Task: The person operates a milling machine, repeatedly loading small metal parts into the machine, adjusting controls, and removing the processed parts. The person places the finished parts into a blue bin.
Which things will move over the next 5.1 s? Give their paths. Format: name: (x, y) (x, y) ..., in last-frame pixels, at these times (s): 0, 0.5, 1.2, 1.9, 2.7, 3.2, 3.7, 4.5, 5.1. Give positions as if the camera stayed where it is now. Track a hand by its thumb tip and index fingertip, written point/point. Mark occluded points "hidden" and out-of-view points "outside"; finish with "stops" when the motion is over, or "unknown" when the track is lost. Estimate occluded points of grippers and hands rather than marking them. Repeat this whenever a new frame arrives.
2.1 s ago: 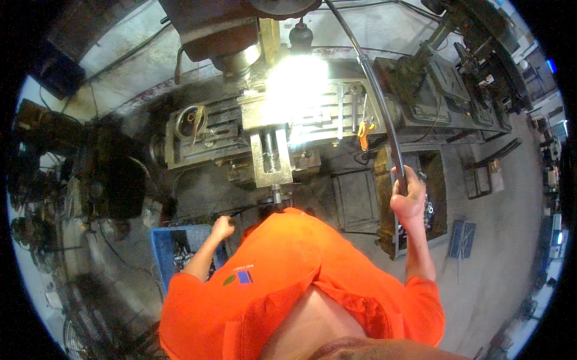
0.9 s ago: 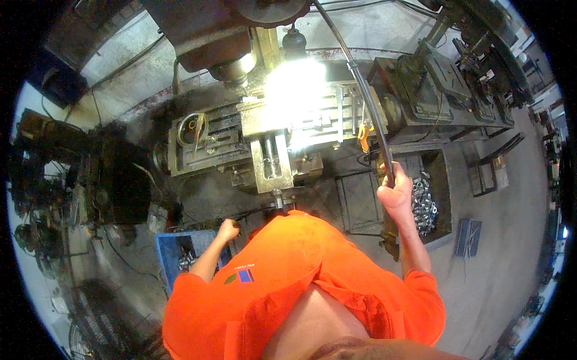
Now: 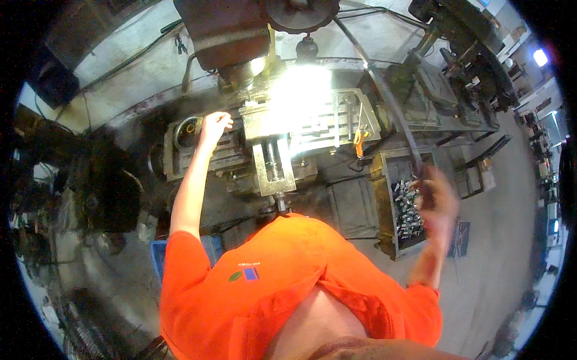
long black feed lever: (388, 97) (517, 72) hidden hidden hidden hidden hidden hidden hidden
small silver metal part: (251, 104) (254, 103) (316, 155) (352, 185) hidden hidden hidden hidden hidden
small silver metal part: hidden hidden hidden hidden hidden hidden hidden (190, 226) (283, 175)
left hand: (229, 115)/(231, 116) (247, 101)/(248, 102) (304, 152)/(307, 150) (345, 188)/(342, 183) (313, 184)/(320, 173) (180, 217)/(178, 210) (217, 271)/(215, 268) (185, 227)/(185, 227) (276, 175)/(278, 170)
right hand: (423, 199)/(428, 172) (444, 220)/(439, 204) (315, 196)/(312, 175) (345, 211)/(345, 197) (405, 225)/(411, 217) (351, 199)/(349, 187) (346, 206)/(340, 198) (364, 198)/(359, 191) (296, 193)/(284, 183)

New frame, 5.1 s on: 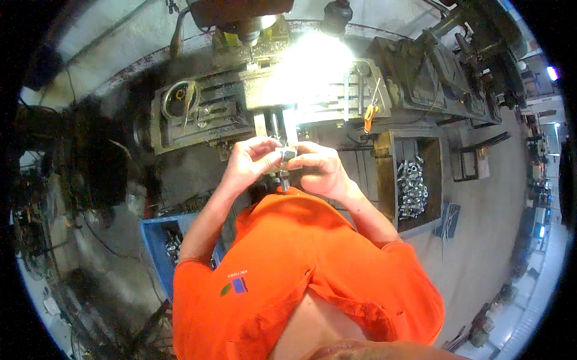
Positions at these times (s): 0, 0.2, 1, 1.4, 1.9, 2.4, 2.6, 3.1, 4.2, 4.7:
small silver metal part: (288, 154) (277, 145) (227, 160) (237, 152) (212, 182) (258, 158) (274, 152) (260, 141) (248, 67) (251, 67)
orange air blow gun: (370, 114) (370, 114) (416, 119) (369, 103) (357, 120) (341, 140) (339, 162) (391, 110) (369, 113) (369, 113)
left hand: (279, 154)/(282, 148) (270, 147)/(271, 142) (215, 162)/(217, 157) (224, 153)/(227, 149) (199, 182)/(202, 178) (240, 158)/(245, 152) (264, 144)/(269, 143) (250, 136)/(254, 133) (233, 68)/(235, 68) (241, 68)/(243, 67)
right hand: (302, 175)/(290, 164) (321, 166)/(309, 150) (397, 131)/(405, 127) (373, 122)/(367, 112) (325, 72)/(315, 64) (363, 152)/(356, 148) (356, 179)/(353, 175) (382, 125)/(382, 115) (368, 191)/(368, 183) (361, 198)/(360, 190)

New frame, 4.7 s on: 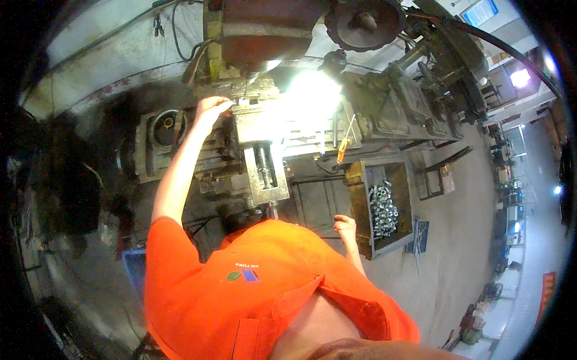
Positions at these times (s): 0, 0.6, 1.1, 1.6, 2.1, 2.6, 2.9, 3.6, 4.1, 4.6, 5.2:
long black feed lever: (491, 40) (491, 40) (491, 40) (491, 40) (491, 40) (491, 40) (491, 40) (491, 40) (491, 40) (474, 71) (419, 123)
wooden-handled brush: hidden hidden hidden (177, 133) (206, 113) (226, 110) (180, 114) (180, 128) stops
left hand: (229, 102)/(230, 101) (230, 102)/(230, 103) (234, 102)/(233, 103) (182, 149)/(168, 136) (194, 128)/(196, 121) (214, 120)/(213, 115) (173, 131)/(170, 124) (190, 136)/(193, 125) (229, 117)/(230, 102) (233, 116)/(232, 102) (228, 116)/(227, 103)
right hand: (337, 224)/(335, 217) (332, 227)/(330, 221) (328, 227)/(326, 221) (318, 222)/(315, 215) (326, 222)/(323, 216) (326, 225)/(323, 219) (329, 220)/(327, 214) (365, 192)/(363, 181) (495, 171)/(507, 136) (527, 163)/(536, 132) (433, 213)/(430, 188)

